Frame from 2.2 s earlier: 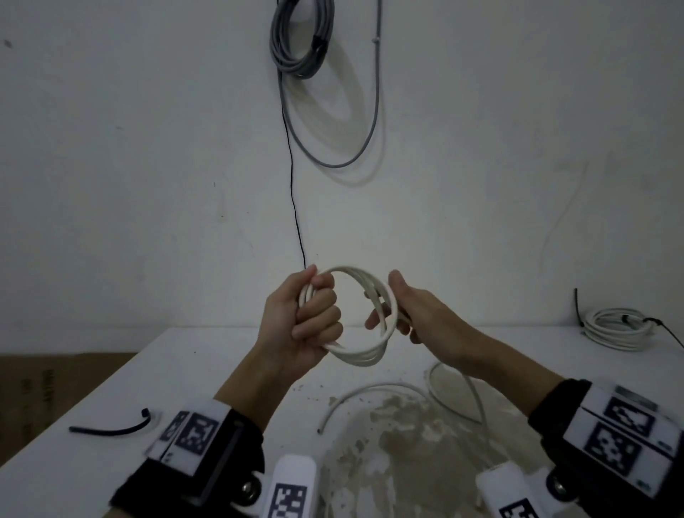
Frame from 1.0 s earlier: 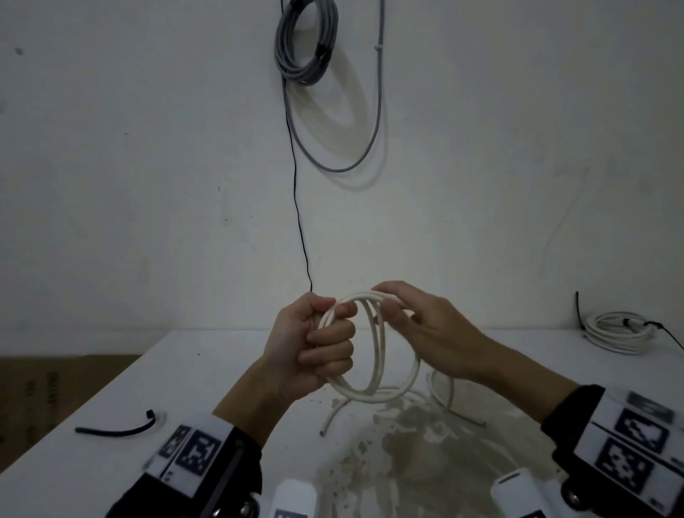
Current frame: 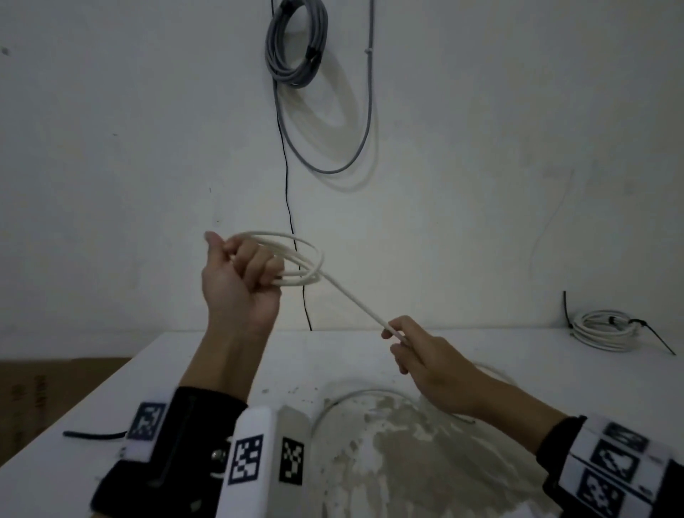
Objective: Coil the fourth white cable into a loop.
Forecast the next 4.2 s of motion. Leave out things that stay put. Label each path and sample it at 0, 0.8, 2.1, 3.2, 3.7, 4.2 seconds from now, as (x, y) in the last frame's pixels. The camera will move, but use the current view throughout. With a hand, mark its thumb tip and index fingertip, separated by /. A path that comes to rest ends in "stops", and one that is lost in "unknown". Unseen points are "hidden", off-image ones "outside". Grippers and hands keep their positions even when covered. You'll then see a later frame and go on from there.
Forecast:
white cable: (283, 260) (369, 375) (361, 347) (366, 381) (360, 376) (373, 381)
left hand: (215, 230)/(233, 250) (365, 313)/(357, 354) (323, 311)/(337, 333) (356, 330)/(335, 361) (353, 325)/(360, 345) (371, 327)/(371, 350)
right hand: (392, 339)/(379, 340) (379, 312)/(369, 311) (390, 303)/(372, 332) (365, 341)/(363, 340) (373, 335)/(369, 364) (379, 313)/(395, 353)

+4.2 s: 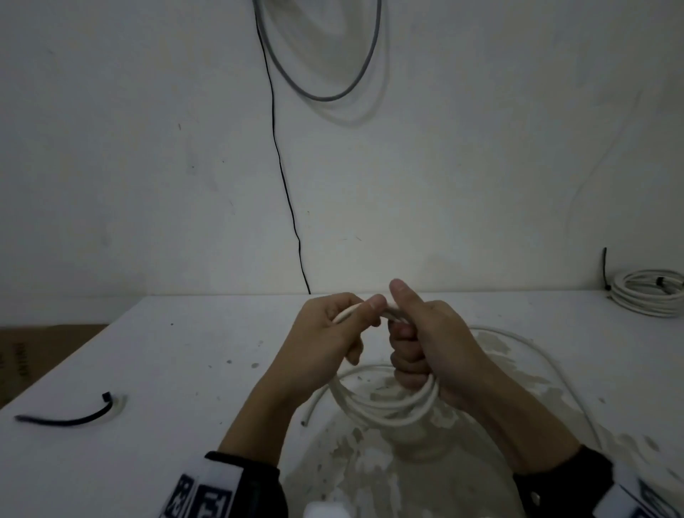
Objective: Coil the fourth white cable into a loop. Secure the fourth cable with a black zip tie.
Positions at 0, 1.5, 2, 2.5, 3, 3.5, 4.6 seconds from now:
white cable: (383, 368) outside (48, 392) (241, 376) (371, 357) (383, 363) (376, 354)
black zip tie: (68, 422) (54, 421) (101, 363) (241, 321) (390, 294) (383, 297) (372, 275)
left hand: (380, 298)/(380, 326) outside (50, 309)/(56, 347) (239, 294)/(238, 331) (352, 279)/(354, 320) (358, 289)/(371, 307) (361, 286)/(368, 315)
right hand: (391, 278)/(413, 332) (88, 390)/(118, 384) (132, 324)/(134, 315) (261, 299)/(257, 293) (365, 300)/(350, 278) (369, 303)/(354, 297) (377, 266)/(370, 242)

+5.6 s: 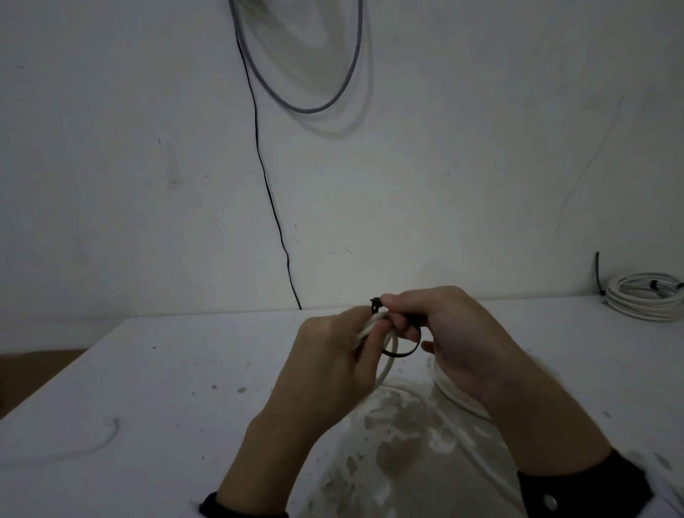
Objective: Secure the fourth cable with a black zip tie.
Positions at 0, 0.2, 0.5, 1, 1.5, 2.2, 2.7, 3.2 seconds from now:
white cable: (379, 347) (372, 359) (370, 346) (391, 380) (413, 411) (399, 423) (369, 364) (399, 306)
black zip tie: (400, 336) (392, 330) (386, 326) (408, 353) (432, 342) (423, 344) (360, 293) (435, 269)
left hand: (390, 319)/(390, 329) (378, 315)/(378, 329) (379, 322)/(376, 325) (411, 350)/(409, 349) (437, 358)/(415, 385) (434, 363)/(412, 396) (337, 276)/(360, 299) (339, 282)/(387, 293)
right hand: (383, 296)/(406, 326) (375, 285)/(375, 325) (384, 308)/(389, 313) (388, 310)/(385, 326) (427, 289)/(427, 293) (402, 305)/(402, 309) (384, 261)/(362, 332) (464, 253)/(440, 296)

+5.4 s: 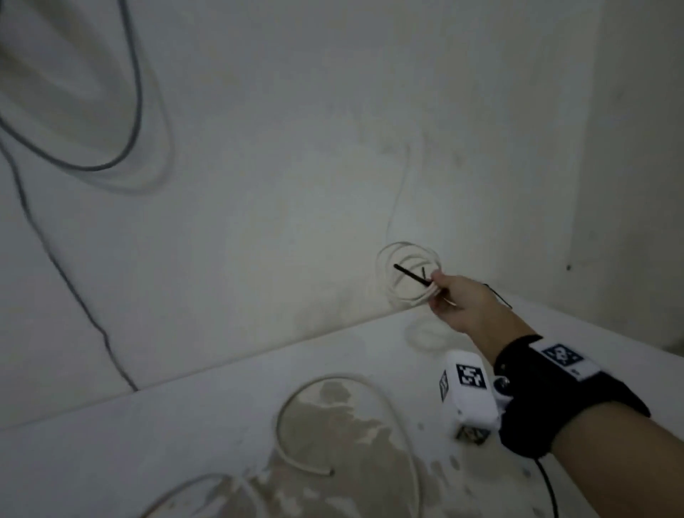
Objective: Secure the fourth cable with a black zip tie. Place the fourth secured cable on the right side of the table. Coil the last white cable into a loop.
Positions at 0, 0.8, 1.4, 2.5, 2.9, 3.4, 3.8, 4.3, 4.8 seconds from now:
white cable: (347, 427) (347, 427) (347, 427) (167, 363) (186, 394) (207, 330) (170, 385) (164, 382) (162, 375)

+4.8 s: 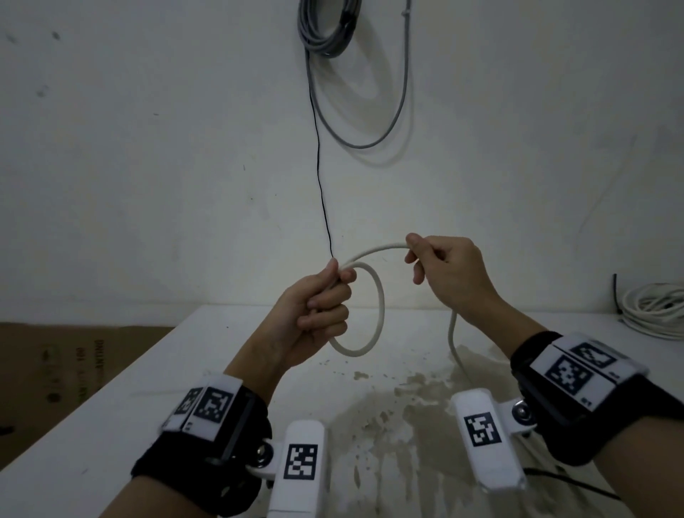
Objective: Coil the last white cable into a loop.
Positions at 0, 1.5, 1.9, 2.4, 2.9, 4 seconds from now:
white cable: (361, 301) (303, 282) (370, 305) (322, 285) (338, 302) (326, 294)
left hand: (344, 257)/(352, 277) (337, 296)/(331, 281) (360, 316)/(329, 342) (285, 240)/(279, 275) (304, 249)/(290, 281) (300, 238)/(314, 250)
right hand: (411, 232)/(407, 262) (389, 319)/(397, 316) (411, 291)/(413, 287) (373, 305)/(364, 301) (353, 294)/(352, 286) (354, 322)/(341, 318)

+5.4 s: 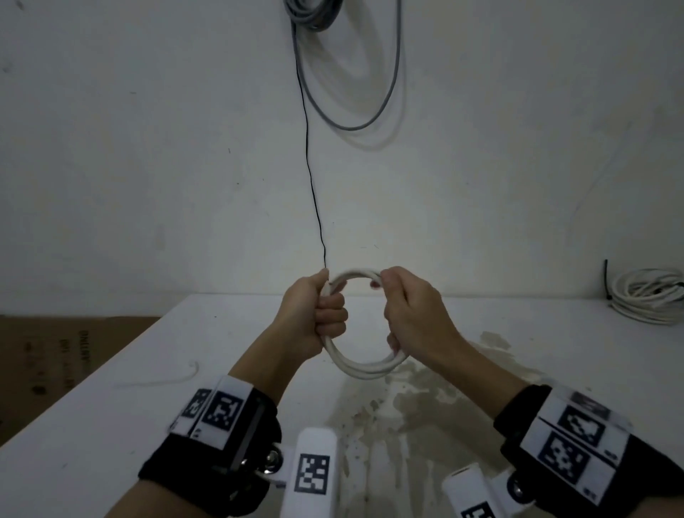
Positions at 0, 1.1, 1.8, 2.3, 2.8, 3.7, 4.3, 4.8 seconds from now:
white cable: (363, 324) (366, 356) (394, 333) (372, 330) (362, 333) (352, 314) (344, 341) (247, 382)
left hand: (329, 271)/(339, 286) (357, 295)/(355, 309) (378, 278)/(391, 268) (351, 270)/(362, 283) (335, 274)/(347, 293) (309, 273)/(327, 295) (326, 278)/(329, 278) (256, 322)/(249, 347)
right hand: (385, 268)/(369, 282) (371, 298)/(364, 301) (406, 251)/(408, 298) (379, 266)/(357, 264) (357, 279)/(355, 285) (357, 270)/(345, 269) (338, 296)/(329, 295) (260, 322)/(278, 343)

